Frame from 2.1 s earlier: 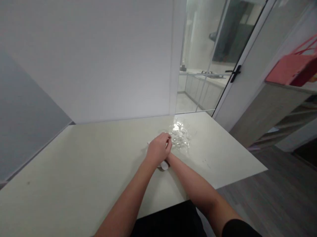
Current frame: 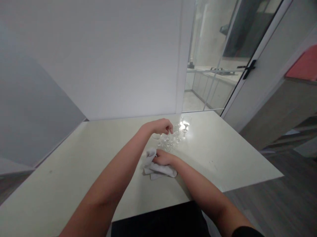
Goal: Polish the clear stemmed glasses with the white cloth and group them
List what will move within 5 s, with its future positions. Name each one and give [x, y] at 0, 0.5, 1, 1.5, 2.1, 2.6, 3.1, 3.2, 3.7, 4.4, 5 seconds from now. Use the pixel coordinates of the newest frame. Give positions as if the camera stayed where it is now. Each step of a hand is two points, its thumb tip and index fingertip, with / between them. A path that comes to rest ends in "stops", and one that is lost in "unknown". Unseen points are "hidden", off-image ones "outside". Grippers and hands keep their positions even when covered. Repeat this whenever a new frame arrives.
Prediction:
white cloth: [158, 167] [158, 168] [159, 167] [159, 167] [159, 167] [159, 168] [166, 170] [166, 170] [158, 166] [159, 167] [162, 163]
bunch of clear stemmed glasses: [166, 142] [130, 135] [123, 137] [122, 137] [116, 137] stops
bunch of clear stemmed glasses: [182, 131] [182, 131] [182, 131] [182, 131] [182, 131] [182, 131] [181, 130] [180, 130] [136, 145] [121, 145] [121, 145]
left hand: [166, 134]/[171, 134] [130, 129]/[135, 128] [121, 130]/[126, 129] [117, 130]/[123, 131] [121, 125]/[124, 123] [177, 123]/[179, 116] [181, 125]/[182, 124] [179, 125]/[179, 125] [138, 140]/[137, 139] [113, 147]/[118, 142] [160, 153]/[159, 147]
right hand: [151, 160]/[151, 162] [151, 161]/[149, 163] [152, 161]/[149, 162] [151, 161]/[149, 162] [151, 159]/[149, 161] [150, 158]/[148, 159] [149, 157]/[147, 155] [149, 157]/[147, 156] [151, 159]/[149, 160] [151, 159]/[149, 159] [159, 143]/[151, 149]

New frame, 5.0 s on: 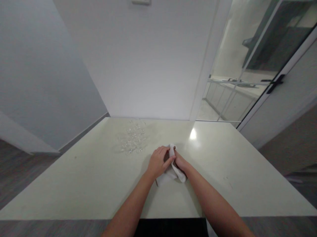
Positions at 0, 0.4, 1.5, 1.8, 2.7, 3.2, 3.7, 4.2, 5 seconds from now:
white cloth: [173, 168] [169, 153] [171, 160] [172, 160] [172, 162] [171, 161] [171, 161] [172, 161] [176, 151]
left hand: [173, 157]/[172, 152] [174, 156]/[180, 154] [161, 156]/[164, 153] [161, 157]/[165, 154] [161, 157]/[165, 155] [160, 157]/[162, 156] [159, 158]/[163, 156] [159, 158]/[163, 155] [150, 144]/[136, 134]

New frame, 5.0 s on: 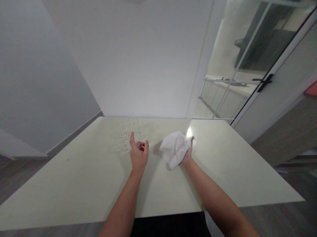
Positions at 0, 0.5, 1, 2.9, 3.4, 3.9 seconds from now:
white cloth: [174, 149] [171, 151] hidden [168, 152] [176, 149] [171, 152]
clear stemmed glass: [141, 145] [138, 143] [160, 156] [153, 142] [168, 147] [167, 155]
left hand: [148, 142]/[133, 133] [143, 141]/[141, 140] [165, 153]/[163, 150] [158, 144]/[151, 136] [169, 154]/[162, 137] [170, 153]/[171, 151]
right hand: [192, 137]/[175, 135] [182, 139]/[174, 139] unknown

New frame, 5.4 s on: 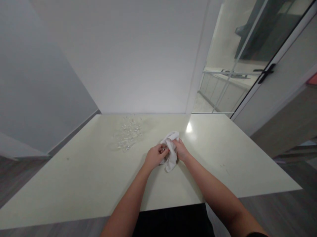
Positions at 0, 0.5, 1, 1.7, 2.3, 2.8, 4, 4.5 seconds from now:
white cloth: [171, 151] [171, 151] [171, 151] [172, 150] [173, 150] [175, 150] [174, 153] [175, 158]
clear stemmed glass: [166, 150] [166, 149] [165, 150] [166, 158] [167, 156] [166, 155] [165, 147] [164, 150]
left hand: [168, 149]/[166, 152] [170, 151]/[166, 152] [170, 149]/[166, 152] [171, 150]/[169, 158] [171, 150]/[169, 156] [170, 147]/[170, 152] [170, 151]/[166, 148] [171, 155]/[166, 143]
right hand: [170, 139]/[170, 138] [172, 138]/[172, 137] [173, 137]/[171, 137] [170, 144]/[171, 141] [171, 144]/[172, 139] [173, 143]/[173, 138] [173, 139]/[169, 140] [167, 145]/[166, 146]

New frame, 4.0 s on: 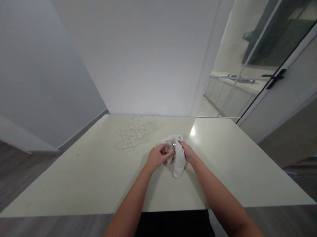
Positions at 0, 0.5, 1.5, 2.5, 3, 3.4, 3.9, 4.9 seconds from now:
white cloth: [178, 155] [179, 160] [177, 161] [175, 164] [175, 165] stops
left hand: [174, 154]/[170, 150] [174, 157]/[171, 146] [175, 152]/[169, 143] [176, 154]/[169, 143] [174, 152]/[168, 142] [173, 152]/[169, 146] [170, 151]/[167, 150] [171, 149]/[166, 149]
right hand: [178, 141]/[173, 143] [171, 148]/[170, 148] [172, 148]/[172, 149] [170, 150]/[169, 151] [170, 149]/[168, 150] [168, 151]/[169, 149] [168, 152]/[170, 154] [168, 152]/[169, 154]

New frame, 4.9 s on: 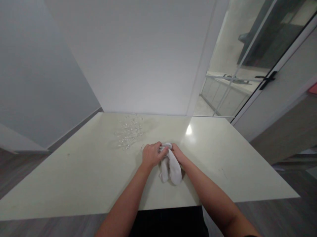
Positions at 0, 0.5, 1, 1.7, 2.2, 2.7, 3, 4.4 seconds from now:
white cloth: [171, 165] [170, 157] [167, 165] [168, 167] [167, 156] [162, 152] [164, 156] hidden
clear stemmed glass: [160, 149] [160, 143] [162, 143] [158, 143] [151, 140] [146, 140] [149, 139] [161, 144]
left hand: [167, 147]/[161, 148] [166, 147]/[159, 140] [159, 144]/[164, 141] [162, 143]/[159, 137] [148, 138]/[149, 133] [146, 138]/[143, 132] [149, 139]/[145, 133] [165, 150]/[156, 138]
right hand: [164, 151]/[164, 153] [170, 140]/[168, 140] [160, 156]/[160, 152] [159, 153]/[159, 154] [166, 142]/[164, 144] [168, 141]/[168, 146] [167, 140]/[164, 145] unknown

